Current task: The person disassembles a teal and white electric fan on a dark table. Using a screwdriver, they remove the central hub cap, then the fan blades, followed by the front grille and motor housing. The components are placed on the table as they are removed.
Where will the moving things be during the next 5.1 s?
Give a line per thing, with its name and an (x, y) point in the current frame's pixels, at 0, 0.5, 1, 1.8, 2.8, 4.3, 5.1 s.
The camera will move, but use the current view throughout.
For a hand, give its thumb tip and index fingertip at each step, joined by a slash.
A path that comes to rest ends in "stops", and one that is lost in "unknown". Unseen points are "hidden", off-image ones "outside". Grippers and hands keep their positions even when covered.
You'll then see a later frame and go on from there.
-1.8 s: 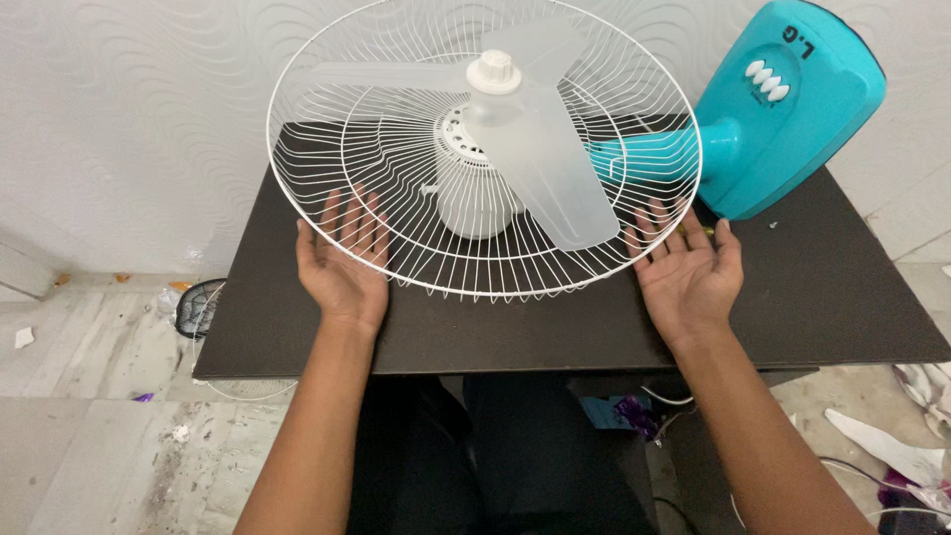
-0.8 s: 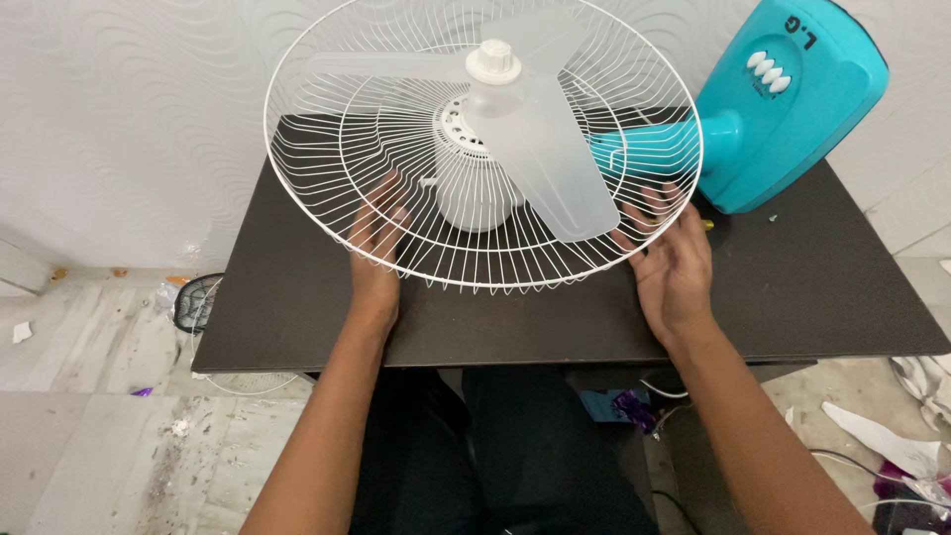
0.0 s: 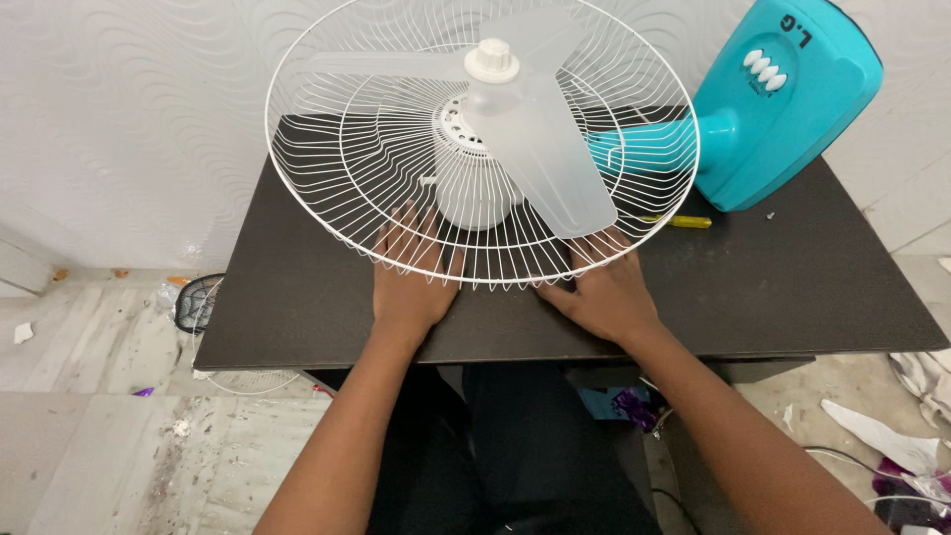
yellow-handled screwdriver: (676, 221) (676, 221) (676, 221) hidden (531, 54) (552, 37) (534, 39)
left hand: (459, 249)/(424, 213) (467, 253)/(428, 213) (443, 255)/(416, 211) (211, 164)/(300, 148) (466, 69)/(466, 39) (480, 53)/(463, 35) (475, 84)/(460, 68)
right hand: (536, 286)/(565, 229) (531, 287)/(561, 227) (557, 282)/(570, 219) (650, 253)/(657, 220) (491, 75)/(511, 55) (494, 63)/(505, 37) (491, 81)/(487, 61)

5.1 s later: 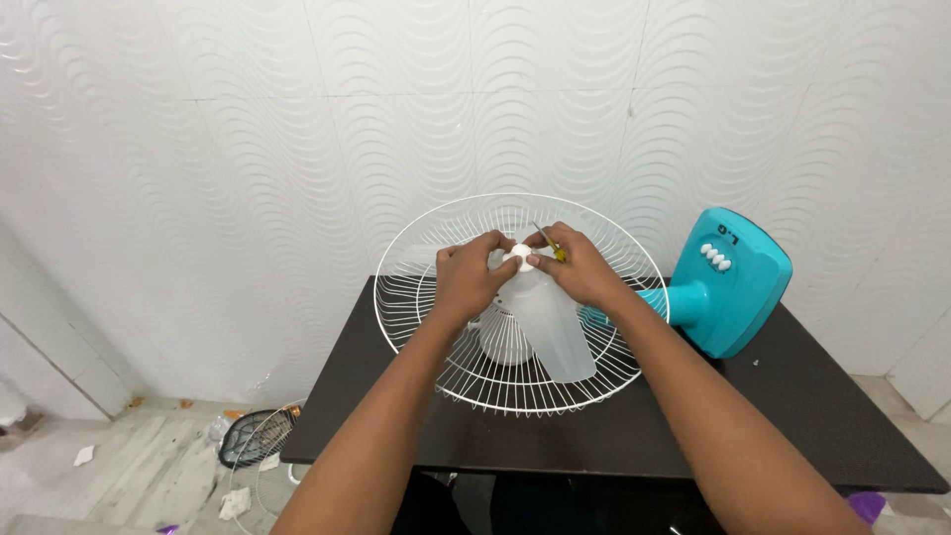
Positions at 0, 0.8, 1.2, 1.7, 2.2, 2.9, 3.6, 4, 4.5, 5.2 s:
yellow-handled screwdriver: (556, 248) (552, 247) (556, 247) (556, 259) (547, 245) (551, 245) (545, 245) (543, 242) (539, 246) (524, 249)
left hand: (519, 264)/(509, 253) (518, 264)/(511, 249) (523, 262)/(512, 247) (525, 265)/(508, 250) (505, 258)/(517, 245) (499, 259)/(510, 226) (499, 263)/(514, 230) (501, 262)/(515, 225) (497, 266)/(519, 226) (506, 264)/(517, 215)
right hand: (529, 260)/(527, 248) (508, 266)/(530, 249) (524, 250)/(537, 253) (531, 277)/(528, 247) (507, 267)/(533, 256) (507, 264)/(534, 245) (519, 270)/(525, 250) (506, 268)/(534, 252) (513, 270)/(527, 251) (516, 261)/(530, 253)

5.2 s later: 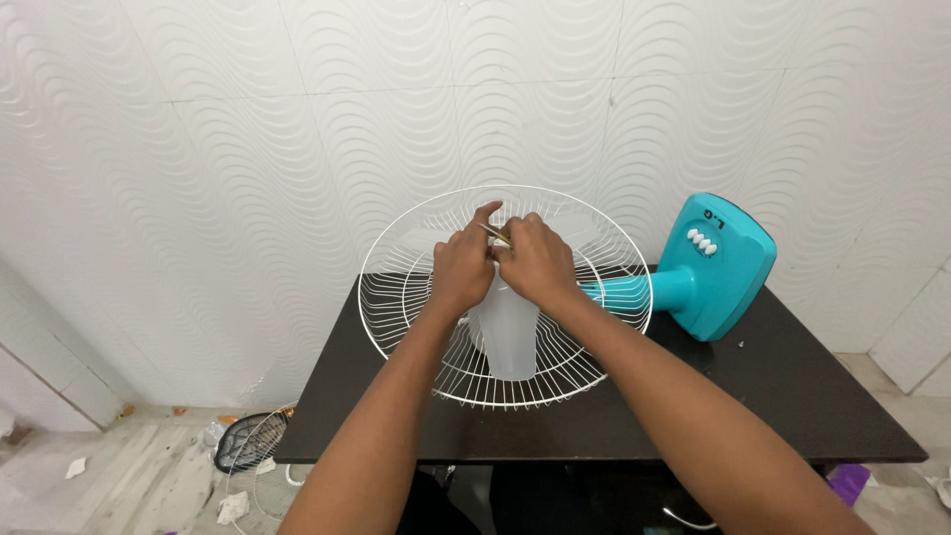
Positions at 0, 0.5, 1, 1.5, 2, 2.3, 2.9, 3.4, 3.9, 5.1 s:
yellow-handled screwdriver: (504, 238) (501, 239) (505, 244) (503, 241) (517, 237) (518, 244) (533, 238) (531, 237) (529, 244) (539, 245)
left hand: (487, 254)/(495, 205) (480, 259)/(487, 216) (495, 272)/(480, 231) (495, 270)/(480, 229) (497, 252)/(482, 242) (495, 254)/(484, 245) (499, 256)/(494, 242) (514, 265)/(489, 249) (518, 260)/(498, 249) (519, 257)/(506, 244)
right hand: (496, 250)/(510, 242) (491, 254)/(508, 246) (501, 260)/(497, 242) (488, 258)/(507, 245) (501, 252)/(510, 236) (503, 256)/(509, 240) (501, 259)/(514, 244) (519, 257)/(514, 242) (523, 253)/(524, 246) (537, 257)/(530, 249)

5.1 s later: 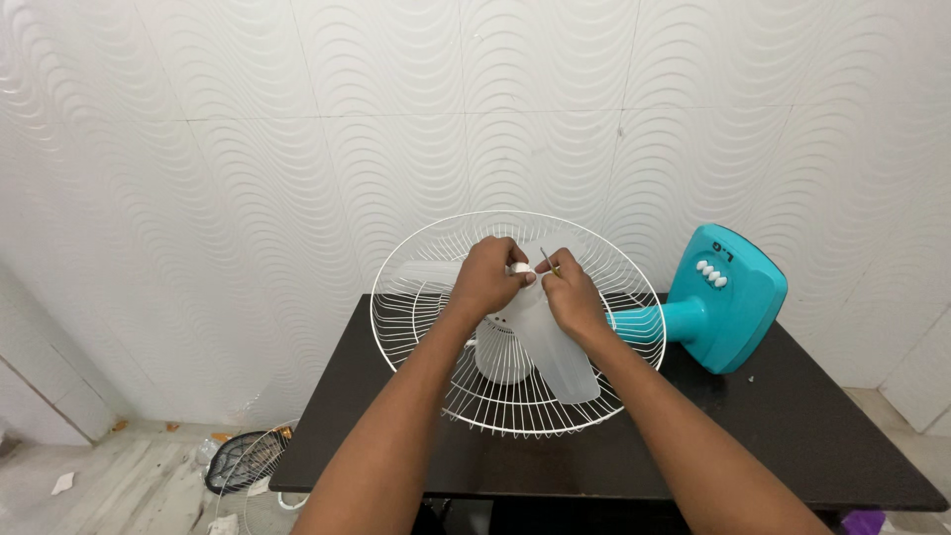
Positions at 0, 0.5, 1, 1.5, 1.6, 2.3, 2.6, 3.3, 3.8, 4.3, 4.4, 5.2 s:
yellow-handled screwdriver: (553, 267) (552, 268) (532, 273) (520, 270) (518, 271) (508, 262) (505, 269) (514, 267) (503, 262) (532, 260) stops
white hub cap: (522, 270) (524, 271) (509, 273) (507, 270) (506, 269) (501, 268) (503, 268) (506, 269) (505, 262) (510, 268) stops
translucent three-blade fan rotor: (525, 297) (525, 296) (511, 291) (511, 289) (510, 289) (506, 289) (506, 292) (508, 288) (504, 285) (509, 290) stops
left hand: (533, 278)/(519, 265) (535, 285)/(519, 267) (520, 322)/(483, 282) (523, 318)/(482, 270) (525, 316)/(481, 271) (527, 318)/(485, 268) (518, 321)/(486, 272) (523, 316)/(482, 266) (521, 320)/(482, 273) (524, 311)/(483, 253) (521, 313)/(483, 257) (522, 313)/(487, 270)
right hand: (550, 279)/(543, 271) (548, 279)/(547, 274) (521, 284)/(508, 263) (516, 276)/(516, 260) (517, 272)/(518, 259) (503, 264)/(534, 271) (506, 275)/(538, 275) (502, 275)/(522, 262) (493, 271)/(530, 275) (501, 281)/(516, 257) (501, 283)/(516, 259) (496, 279)/(529, 272)

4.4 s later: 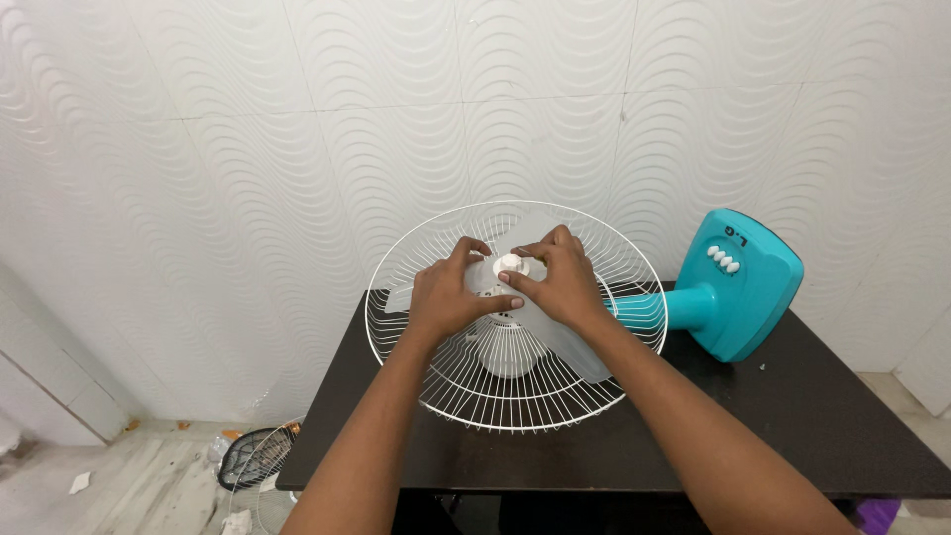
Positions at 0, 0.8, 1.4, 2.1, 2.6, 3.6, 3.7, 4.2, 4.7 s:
yellow-handled screwdriver: (530, 257) (531, 251) (548, 257) stops
left hand: (523, 312)/(484, 255) (524, 311)/(488, 268) (522, 309)/(501, 264) (520, 310)/(497, 261) (521, 311)/(499, 260) (523, 309)/(500, 259) (522, 309)/(502, 259) (523, 308)/(503, 259) (522, 305)/(498, 249)
right hand: (502, 281)/(517, 255) (497, 277)/(531, 268) (514, 274)/(528, 269) (508, 287)/(528, 257) (507, 289)/(536, 265) (511, 289)/(528, 253) stops

